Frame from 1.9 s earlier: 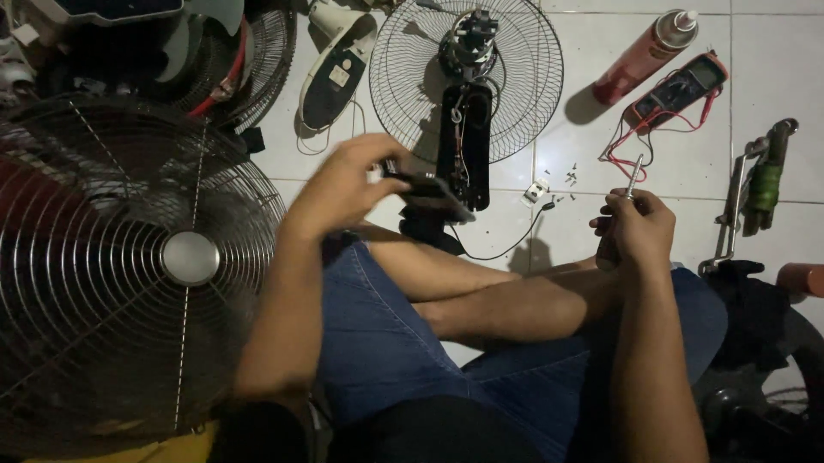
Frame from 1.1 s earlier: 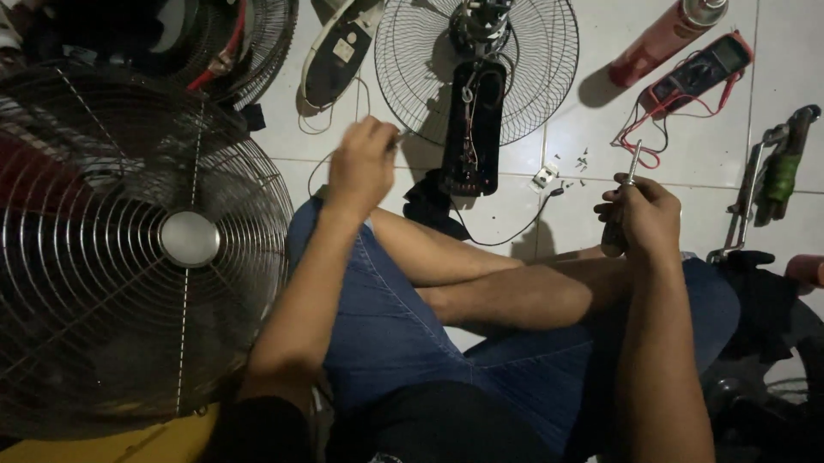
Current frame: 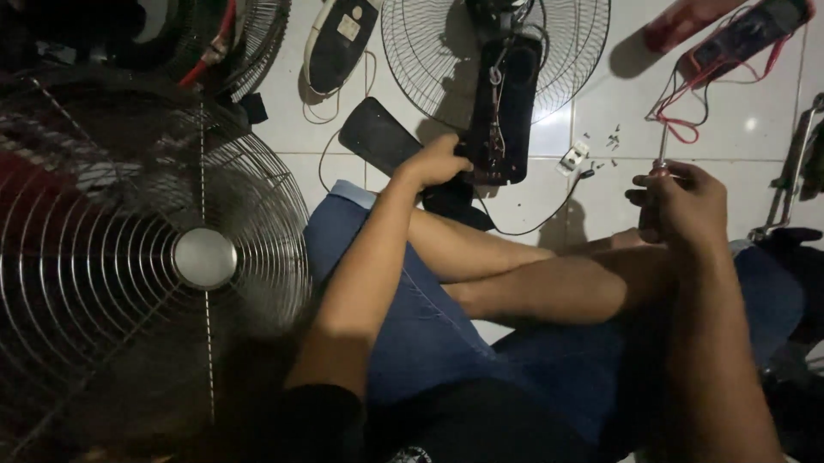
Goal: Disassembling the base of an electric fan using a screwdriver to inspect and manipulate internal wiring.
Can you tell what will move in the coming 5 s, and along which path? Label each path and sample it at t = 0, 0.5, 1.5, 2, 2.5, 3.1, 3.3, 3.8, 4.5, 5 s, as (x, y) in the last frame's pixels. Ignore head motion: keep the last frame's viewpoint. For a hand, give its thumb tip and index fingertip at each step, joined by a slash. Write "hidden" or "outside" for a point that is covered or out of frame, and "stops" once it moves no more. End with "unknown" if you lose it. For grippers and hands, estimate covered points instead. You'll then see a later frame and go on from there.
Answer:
red-handled screwdriver: (658, 177) (496, 210) (484, 202) (480, 208) (471, 209) (479, 211) (516, 222) (528, 221) (521, 181) (518, 177)
left hand: (465, 167)/(462, 156) (470, 178)/(467, 165) (480, 160)/(476, 159) (484, 161)/(479, 161) (481, 157)/(476, 162) (485, 160)/(480, 164) (487, 160)/(480, 163) (489, 157)/(483, 156) stops
right hand: (658, 181)/(652, 169) (488, 218)/(501, 211) (475, 202)/(485, 208) (477, 213)/(484, 209) (476, 216)/(482, 215) (476, 224)/(485, 209) (500, 228)/(504, 218) (520, 234)/(530, 204) (534, 198)/(540, 185) (525, 182)/(531, 177)

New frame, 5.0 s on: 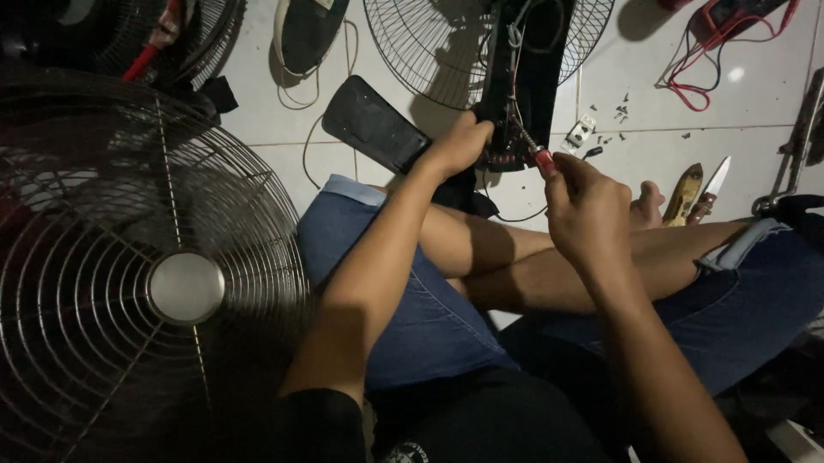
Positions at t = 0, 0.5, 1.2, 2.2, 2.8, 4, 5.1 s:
red-handled screwdriver: (543, 161) (539, 155) (536, 152) (538, 145) (537, 149) (535, 149) (531, 182)
right hand: (554, 168)/(556, 159) (548, 159)/(553, 151) (549, 155)/(549, 153) (554, 143)/(560, 150) (538, 152)/(559, 115) (535, 164)/(541, 131) (540, 191)/(539, 181)

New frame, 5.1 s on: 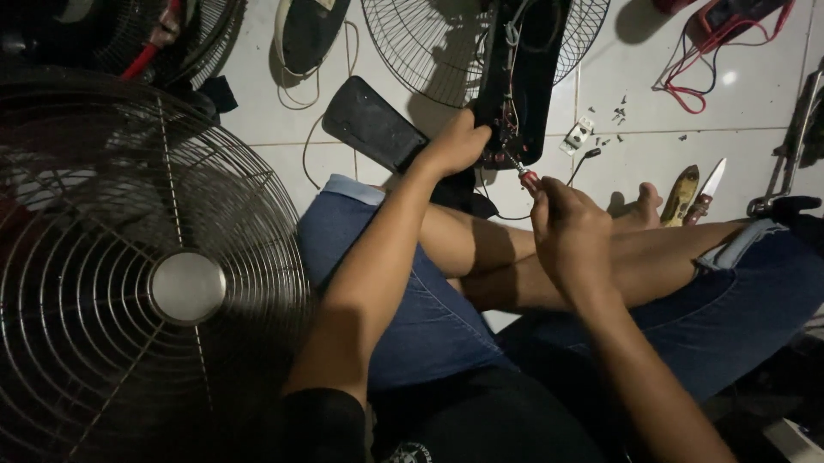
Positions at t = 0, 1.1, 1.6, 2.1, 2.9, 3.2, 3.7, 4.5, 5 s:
right hand: (539, 191)/(538, 180) (531, 187)/(534, 176) (524, 191)/(525, 178) (538, 176)/(548, 166) (530, 183)/(547, 170) (528, 191)/(514, 183) (529, 194)/(518, 189) (541, 187)/(553, 172) (548, 178)/(557, 171)

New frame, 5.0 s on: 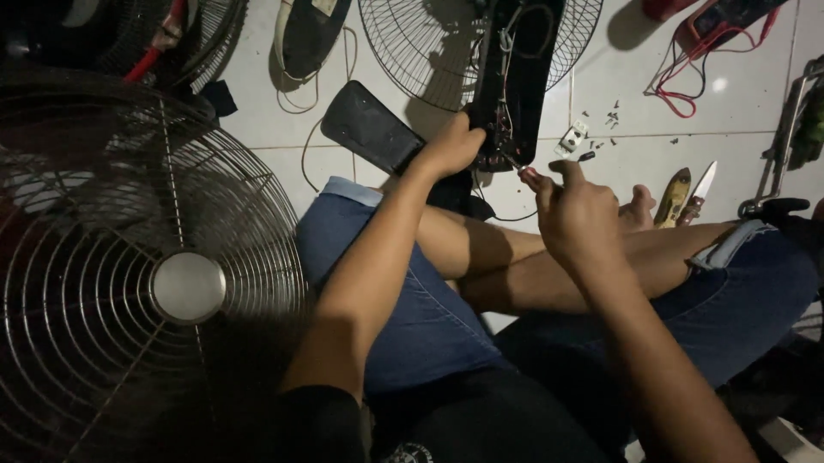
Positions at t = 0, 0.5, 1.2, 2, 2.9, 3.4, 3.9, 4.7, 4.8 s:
red-handled screwdriver: (529, 176) (527, 178) (521, 179) (522, 177) (535, 163) (533, 150) stops
left hand: (482, 133)/(477, 136) (480, 132)/(475, 137) (489, 147)/(485, 139) stops
right hand: (545, 180)/(554, 173) (538, 186)/(544, 175) (523, 193)/(503, 190) (530, 186)/(529, 181) (542, 179)/(543, 164) (538, 164)/(541, 153) (536, 162)/(521, 155) (537, 164)/(527, 148) (523, 169)/(534, 141)

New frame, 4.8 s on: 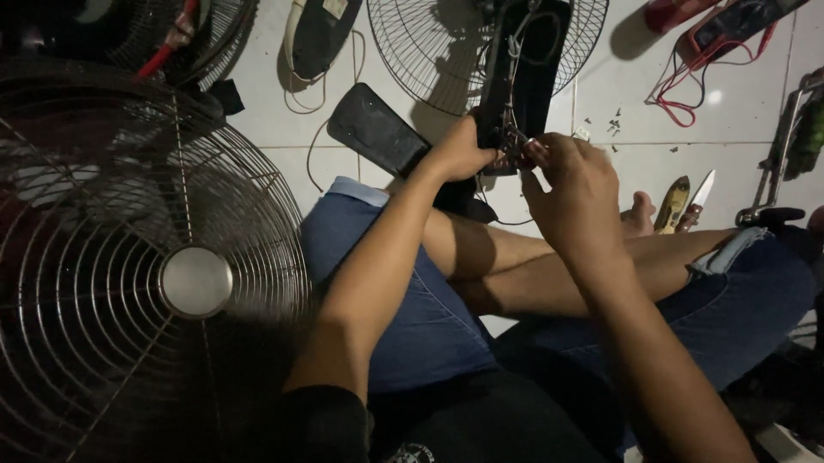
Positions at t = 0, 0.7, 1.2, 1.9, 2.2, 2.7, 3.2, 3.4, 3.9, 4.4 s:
red-handled screwdriver: (533, 149) (529, 148) (534, 148) (546, 153) (555, 155) (589, 150) (539, 191) (529, 191) (539, 199) (553, 210)
left hand: (499, 149)/(494, 138) (496, 150)/(491, 137) (497, 146)/(491, 132) (495, 151)/(490, 141) (499, 152)/(493, 140) (496, 151)/(491, 135) (494, 152)/(487, 137) (493, 153)/(489, 142) (483, 153)/(488, 141) (483, 155)/(480, 147)
right hand: (528, 171)/(540, 142) (538, 170)/(524, 152) (536, 149)/(555, 139) (538, 158)/(543, 143) (543, 171)/(544, 146) (582, 182)/(596, 156) (546, 208)/(548, 188) (536, 207)/(538, 194) (511, 169)/(523, 178) (504, 157)/(505, 163)

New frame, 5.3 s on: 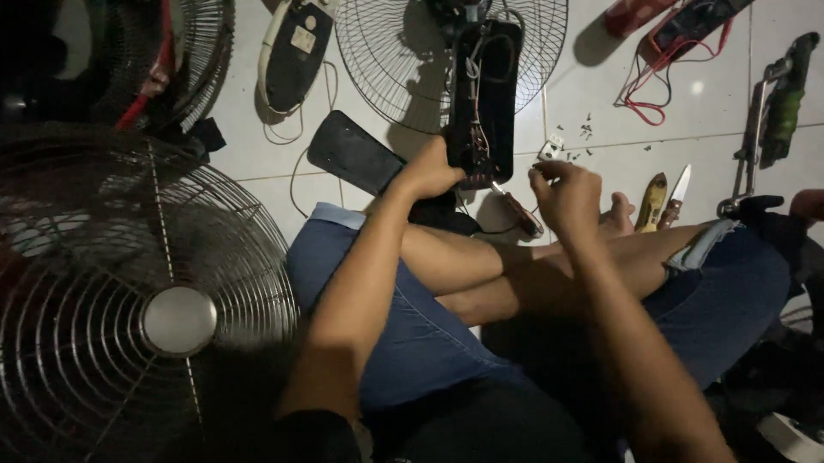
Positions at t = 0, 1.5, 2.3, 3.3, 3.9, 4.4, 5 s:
fan with open black base: (484, 103) (484, 97) (482, 97) (478, 105) (464, 109) (466, 113) (465, 116)
small metal mounting bracket: (551, 149) (551, 149) (551, 149) (551, 149) (551, 149) (549, 142) (694, 124)
right hand: (533, 173)/(538, 169) (483, 140)/(490, 150) (482, 138)/(490, 148) (616, 151)/(614, 147) (600, 154)/(598, 146) (578, 140)/(567, 127) (731, 140)/(731, 127)

